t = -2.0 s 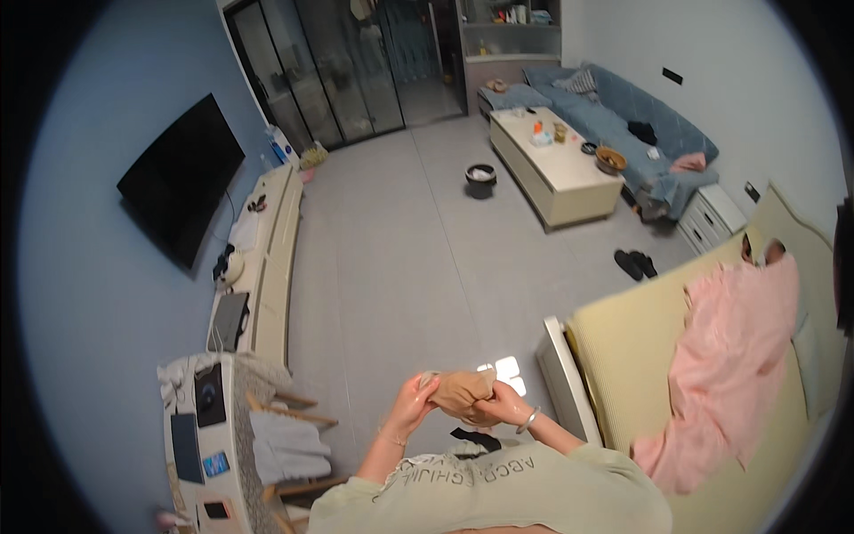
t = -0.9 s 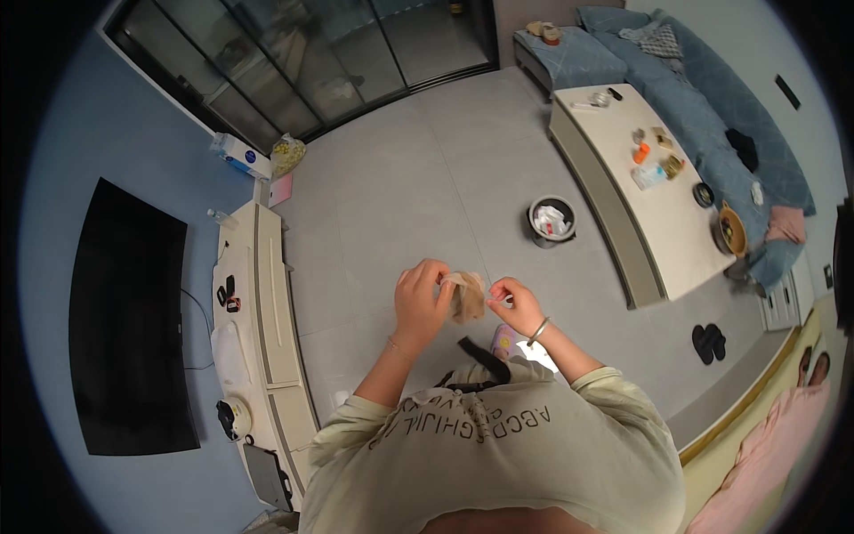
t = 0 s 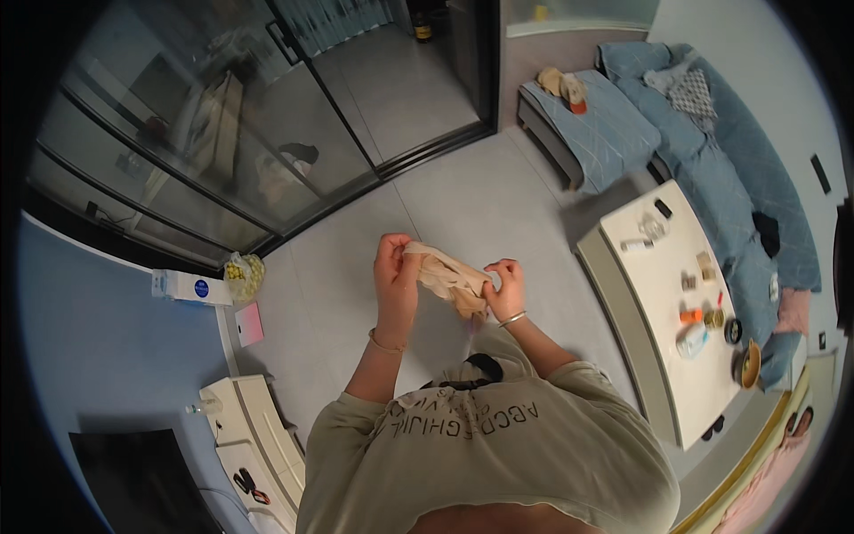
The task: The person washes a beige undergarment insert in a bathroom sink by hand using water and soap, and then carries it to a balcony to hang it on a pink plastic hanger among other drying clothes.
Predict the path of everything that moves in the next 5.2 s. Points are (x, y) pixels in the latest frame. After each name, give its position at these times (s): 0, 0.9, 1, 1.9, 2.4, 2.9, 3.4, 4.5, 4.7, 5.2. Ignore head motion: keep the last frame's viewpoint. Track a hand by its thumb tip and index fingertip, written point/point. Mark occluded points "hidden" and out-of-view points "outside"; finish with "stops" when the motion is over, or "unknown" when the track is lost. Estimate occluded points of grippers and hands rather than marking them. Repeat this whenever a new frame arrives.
beige underwear: (451, 279) (402, 63) (398, 56) (317, 38) (265, 47) (219, 71) (191, 85) (186, 91) (184, 94) (176, 92)
left hand: (414, 250)/(412, 245) (363, 57)/(365, 57) (358, 55)/(360, 55) (290, 49)/(290, 49) (264, 52)/(262, 54) (220, 71)/(220, 71) (193, 84)/(194, 83) (187, 91)/(187, 91) (186, 92)/(186, 92) (178, 90)/(178, 90)
right hand: (490, 279)/(490, 270) (439, 56)/(440, 55) (429, 48)/(431, 48) (334, 28)/(333, 27) (257, 44)/(256, 45) (181, 49)/(174, 62) (167, 65)/(166, 59) (169, 47)/(170, 47) (161, 55)/(162, 54) (161, 60)/(163, 59)

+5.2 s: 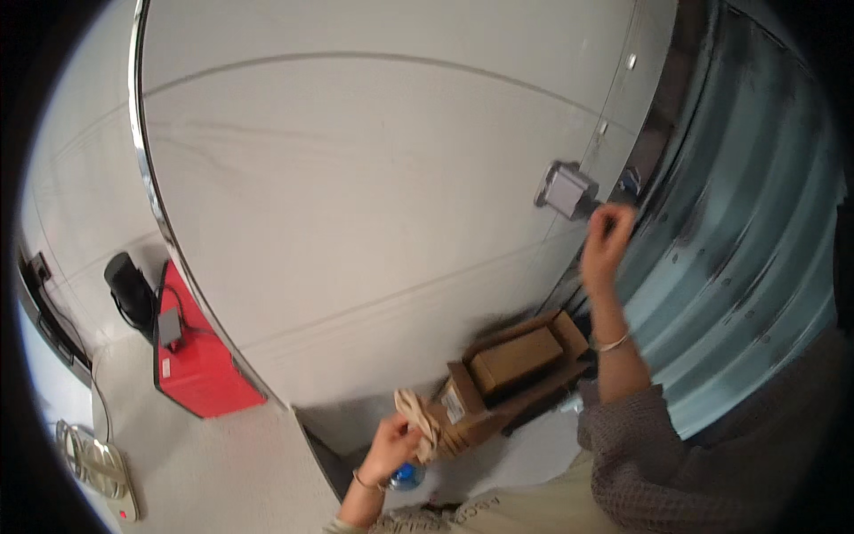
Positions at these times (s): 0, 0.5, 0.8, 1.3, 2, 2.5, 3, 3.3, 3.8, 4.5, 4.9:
beige underwear: (418, 422) (407, 399) (407, 410) (385, 477) outside hidden hidden hidden hidden hidden hidden
metal drying rack crank handle: (600, 210) (579, 233) (633, 196) (634, 194) hidden hidden hidden hidden hidden hidden hidden
left hand: (422, 429)/(424, 429) (417, 407)/(425, 398) (418, 416)/(425, 411) (397, 491)/(402, 482) outside unknown
right hand: (607, 210)/(612, 213) (600, 241)/(606, 240) (660, 164)/(659, 169) (635, 197)/(637, 196) (448, 437)/(448, 421) outside unknown

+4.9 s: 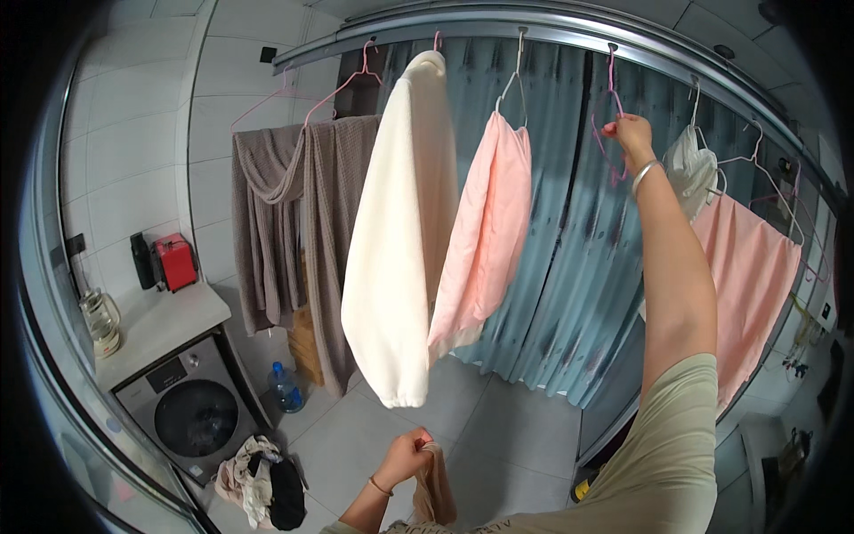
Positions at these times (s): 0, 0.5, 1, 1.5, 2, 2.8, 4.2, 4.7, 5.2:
beige underwear: (432, 487) (419, 451) (485, 454) (501, 434) (553, 454) (567, 395) (544, 460) (631, 396) (645, 164)
purple-pink plastic hanger: (612, 123) (596, 250) (551, 487) (527, 477) (572, 454) (619, 383) (562, 428) (641, 367) (647, 143)
left hand: (430, 449)/(430, 445) (438, 424)/(435, 418) (481, 405)/(479, 398) (533, 454)/(534, 448) (544, 413)/(555, 404) (582, 340)/(576, 337) (520, 369)/(518, 367) (540, 361)/(544, 339) (521, 385)/(529, 359)
right hand: (616, 121)/(611, 117) (627, 224)/(629, 212) (587, 501)/(576, 478) (536, 465)/(533, 452) (605, 448)/(608, 437) (582, 465)/(590, 461) (649, 447)/(644, 442) (700, 421)/(689, 425) (685, 185)/(687, 169)

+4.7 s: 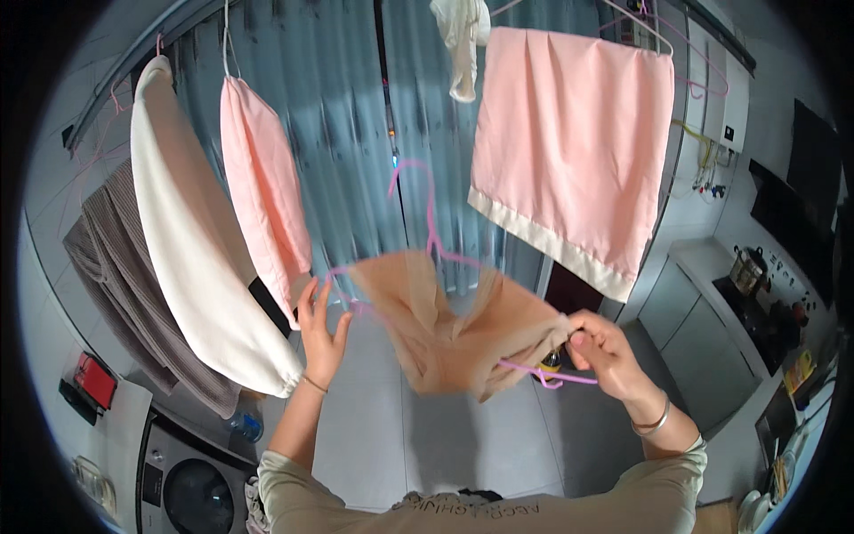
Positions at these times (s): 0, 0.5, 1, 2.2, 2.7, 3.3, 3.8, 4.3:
beige underwear: (451, 327) (348, 36) (314, 46) (319, 33) stops
purple-pink plastic hanger: (447, 287) (371, 10) (340, 10) (309, 16) stops
white underwear on white hanger: (462, 40) (462, 40) (462, 40) (468, 8) (518, 151) (509, 265) (491, 308) (447, 316)
pink pillowcase on hanger: (574, 154) (574, 154) (574, 154) (574, 154) (574, 154) (574, 154) (561, 129) (532, 166)
left hand: (347, 315)/(335, 291) (333, 354)/(322, 325) (318, 372)/(316, 347) (425, 284)/(426, 253) (492, 211)/(498, 202) (502, 194)/(510, 196) (478, 256)/(485, 253) (464, 242)/(469, 232)
right hand: (573, 330)/(560, 338) (413, 29)/(416, 9) (364, 19)/(374, 6) outside (621, 172)/(616, 168) (583, 282)/(578, 261) (613, 19)/(610, 24) (623, 127)/(614, 129)

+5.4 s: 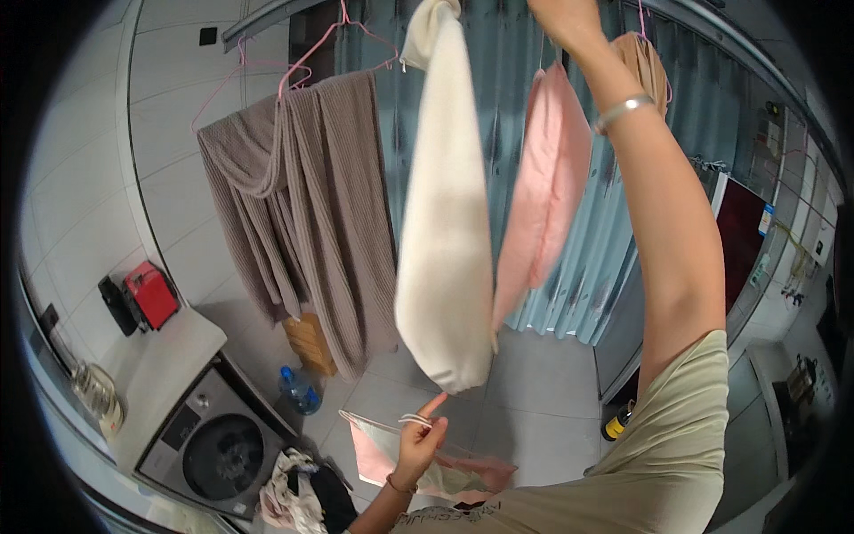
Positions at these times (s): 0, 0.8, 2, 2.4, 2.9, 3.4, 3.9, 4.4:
white underwear on white hanger: (447, 477) (415, 494) (491, 526) (370, 482) (319, 443) (330, 441) (331, 459) (332, 480)
pink pillowcase on hanger: (414, 465) (375, 479) (471, 516) (349, 455) (283, 414) (329, 418) (313, 423) (310, 451)
pink pillowcase on hanger: (544, 187) (534, 128) (521, 510) (404, 466) (322, 432) (376, 446) (364, 455) (374, 470)
cream hoodie on pink hanger: (443, 214) (443, 214) (443, 214) (424, 223) (461, 216) (470, 190) (422, 168) (467, 240)
left hand: (453, 422)/(451, 398) (408, 441)/(406, 414) (486, 454)/(495, 450) (362, 421)/(373, 420) (335, 391)/(343, 392) (343, 384)/(352, 388) (327, 399)/(337, 401) (349, 419)/(352, 392)
right hand: outside (588, 37)/(583, 41) (550, 487)/(545, 470) (447, 309)/(466, 285) (491, 270)/(489, 266) outside (447, 14)/(466, 23) (557, 197)/(570, 198)

